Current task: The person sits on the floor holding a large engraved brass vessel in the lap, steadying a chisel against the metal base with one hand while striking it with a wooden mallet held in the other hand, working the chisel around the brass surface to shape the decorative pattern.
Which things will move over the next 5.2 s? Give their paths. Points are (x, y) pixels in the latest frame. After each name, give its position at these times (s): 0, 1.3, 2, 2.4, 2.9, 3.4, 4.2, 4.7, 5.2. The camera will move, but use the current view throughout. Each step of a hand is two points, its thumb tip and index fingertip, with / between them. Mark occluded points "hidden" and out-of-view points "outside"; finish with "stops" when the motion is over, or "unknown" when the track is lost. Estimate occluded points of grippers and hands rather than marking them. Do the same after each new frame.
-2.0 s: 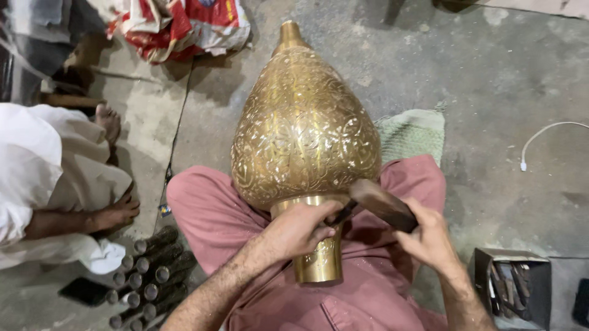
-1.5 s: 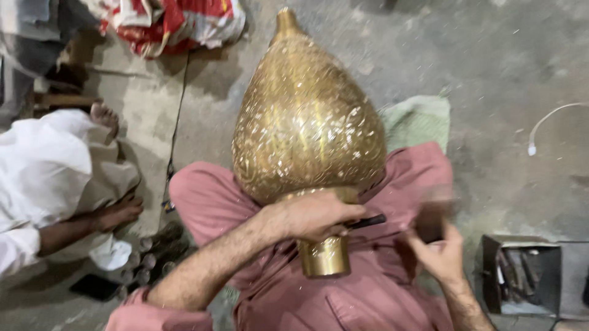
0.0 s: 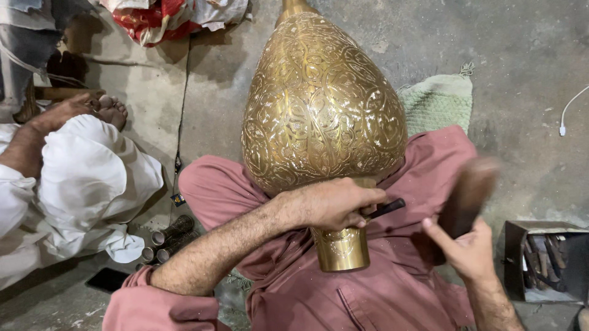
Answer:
small dark metal chisel: (379, 211) (380, 216) (379, 218) (372, 214) (373, 206) (374, 207) (353, 202) (344, 200) (338, 205)
wooden bar mallet: (462, 207) (476, 217) (476, 229) (493, 207) (417, 188) (454, 202) (425, 177) (430, 164) (421, 173)
left hand: (365, 226)/(383, 202) (366, 230)/(386, 207) (360, 233)/(388, 209) (352, 229)/(374, 205) (355, 222)/(376, 197) (353, 221)/(373, 201) (347, 219)/(348, 194) (344, 222)/(339, 193) (333, 220)/(340, 193)
right hand: (429, 224)/(440, 214) (434, 231)/(444, 221) (440, 239)/(453, 232) (445, 226)/(453, 216) (405, 211)/(419, 196) (432, 216)/(439, 203) (425, 187)/(418, 172) (426, 182)/(411, 157) (420, 193)/(424, 171)

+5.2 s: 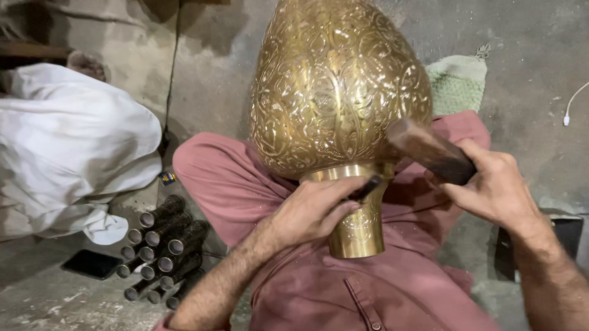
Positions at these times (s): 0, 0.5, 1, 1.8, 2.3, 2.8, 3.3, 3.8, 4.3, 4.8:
large engraved brass vessel: (341, 97) (331, 101) (329, 104) (331, 101) (330, 100) (329, 97) (337, 97) (337, 106) (337, 101) (336, 100)
small dark metal chisel: (363, 191) (366, 195) (355, 188) (364, 190) (347, 186) (327, 199) (320, 219) (325, 222) (324, 211) (314, 214)
wooden bar mallet: (444, 160) (458, 177) (459, 149) (468, 167) (452, 145) (407, 132) (338, 167) (393, 157) (381, 152) (387, 139)
left hand: (356, 207)/(365, 179) (356, 207)/(370, 181) (350, 205)/(350, 176) (353, 207)/(361, 183) (346, 204)/(342, 178) (338, 209)/(328, 197) (337, 224)/(323, 226) (337, 225)/(323, 218) (340, 218)/(329, 207) (335, 217)/(318, 209)
right hand: (442, 181)/(447, 157) (460, 190)/(461, 174) (457, 182)/(458, 157) (458, 187)/(462, 163) (452, 168)/(454, 146) (404, 138)/(400, 121) (353, 167)/(346, 149) (380, 179)/(355, 155) (373, 163)/(371, 139) (397, 146)/(394, 126)

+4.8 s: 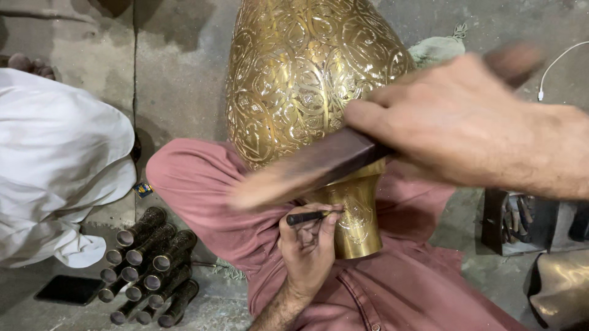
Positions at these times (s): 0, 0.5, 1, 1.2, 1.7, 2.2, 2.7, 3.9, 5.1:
small dark metal chisel: (309, 217) (312, 207) (327, 200) (332, 197) (336, 194) (346, 188) (367, 196) (329, 207) (340, 199)
wooden bar mallet: (382, 133) (353, 141) (401, 129) (405, 131) (403, 140) (425, 133) (476, 139) (398, 128) (426, 137)
left hand: (332, 218)/(313, 212) (332, 213)/(321, 205) (340, 208)/(332, 198) (341, 208)/(331, 195) (346, 209)/(333, 193) (351, 210)/(348, 185) (356, 217)/(367, 187) (340, 219)/(331, 194) (343, 216)/(337, 192)
right hand: (393, 141)/(387, 118) (359, 153)/(355, 130) (396, 141)/(391, 120) (397, 135)/(385, 121) (414, 144)/(402, 126) (426, 154)/(420, 129) (436, 174)/(443, 163) (408, 142)/(408, 113) (434, 144)/(413, 125)

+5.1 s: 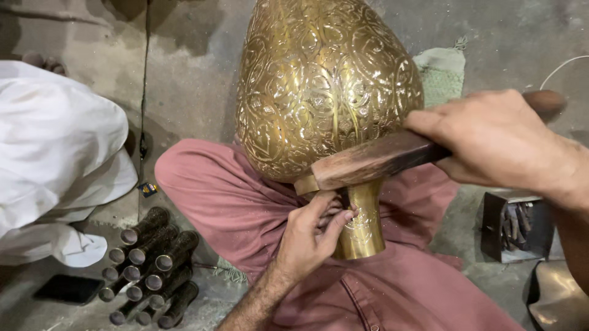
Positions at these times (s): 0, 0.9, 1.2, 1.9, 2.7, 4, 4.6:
large engraved brass vessel: (331, 95) (340, 98) (342, 100) (343, 99) (347, 98) stops
small dark metal chisel: (345, 200) (360, 195) (361, 199) (362, 196) (355, 201) (341, 220) (347, 225)
wooden bar mallet: (430, 141) (433, 145) (410, 160) (421, 155) (427, 150) (451, 138) (464, 141)
left hand: (348, 216)/(342, 193) (367, 215)/(360, 189) (365, 215)/(357, 196) (368, 216)/(359, 194) (366, 216)/(359, 199) (358, 222)/(347, 212) (359, 221)/(348, 200)
right hand: (437, 148)/(417, 129) (436, 166)/(439, 134) (436, 169)/(417, 145) (446, 169)/(424, 145) (436, 170)/(436, 143) (473, 145)/(458, 122) (456, 165)/(439, 131)

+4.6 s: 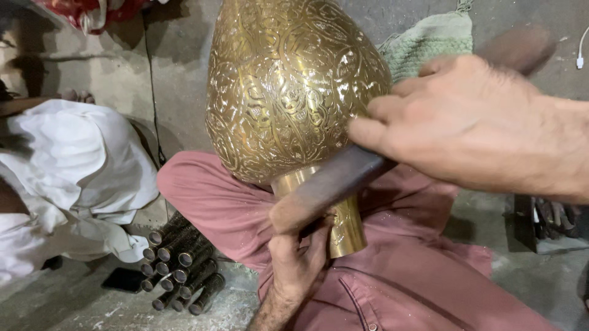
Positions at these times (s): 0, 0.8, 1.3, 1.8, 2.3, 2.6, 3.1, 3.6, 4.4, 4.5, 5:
large engraved brass vessel: (300, 101) (299, 97) (301, 100) (296, 101) (284, 108) (283, 108) (273, 111) (278, 108) stops
small dark metal chisel: (311, 227) (327, 194) (308, 197) (291, 199) (328, 205) (341, 215) (332, 214) (339, 238) (342, 213) (346, 217) (341, 226)
wooden bar mallet: (405, 136) (395, 134) (407, 174) (412, 175) (424, 181) (449, 213) (488, 210) (438, 256) (409, 206) (420, 204) (448, 236)
left hand: (327, 222)/(310, 203) (336, 214)/(324, 198) (332, 233)/(316, 216) (305, 214)/(297, 195) (317, 222)/(328, 196) (322, 227)/(340, 212) (316, 228)/(334, 206) (318, 228)/(353, 234) (323, 223)/(346, 206) (322, 224)/(348, 212) (317, 226)/(344, 220)
right hand: (399, 164)/(378, 128) (414, 153)/(394, 135) (396, 184)/(379, 161) (408, 196)/(405, 146) (416, 206)/(431, 183) (447, 222)/(455, 202) (435, 230)/(464, 216) (429, 255)/(447, 234) (406, 235)/(429, 218) (407, 234)/(428, 217) (438, 243)/(455, 224)

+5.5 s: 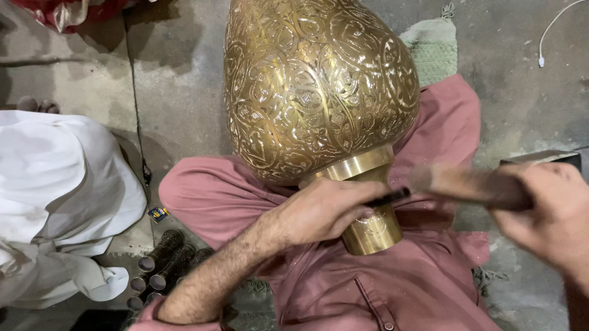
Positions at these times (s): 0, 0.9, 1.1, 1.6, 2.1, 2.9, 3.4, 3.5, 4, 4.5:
large engraved brass vessel: (323, 97) (327, 89) (327, 92) (337, 91) (338, 89) (335, 91) (334, 91) (335, 91) (328, 91) (326, 93)
small dark metal chisel: (387, 199) (293, 183) (311, 199) (373, 188) (386, 189) (393, 190) (404, 202) (412, 200) (417, 219) (408, 202)
wooden bar mallet: (488, 188) (487, 130) (453, 168) (436, 141) (452, 135) (452, 141) (467, 176) (498, 167) (488, 209) (450, 199)
left hand: (370, 216)/(388, 191) (310, 197)/(301, 176) (328, 210)/(323, 192) (381, 214)/(370, 182) (387, 215)/(386, 183) (388, 217)/(387, 187) (394, 221)/(402, 196) (396, 222)/(409, 194) (385, 228)/(419, 214) (390, 219)/(408, 192)
right hand: (494, 205)/(501, 181) (463, 167)/(476, 143) (432, 182)/(436, 174) (436, 173)/(437, 152) (468, 165)/(449, 140) (462, 172)/(449, 143) (487, 194)/(473, 160) (488, 199)/(480, 164) (497, 220)/(504, 186) (452, 222)/(462, 203)

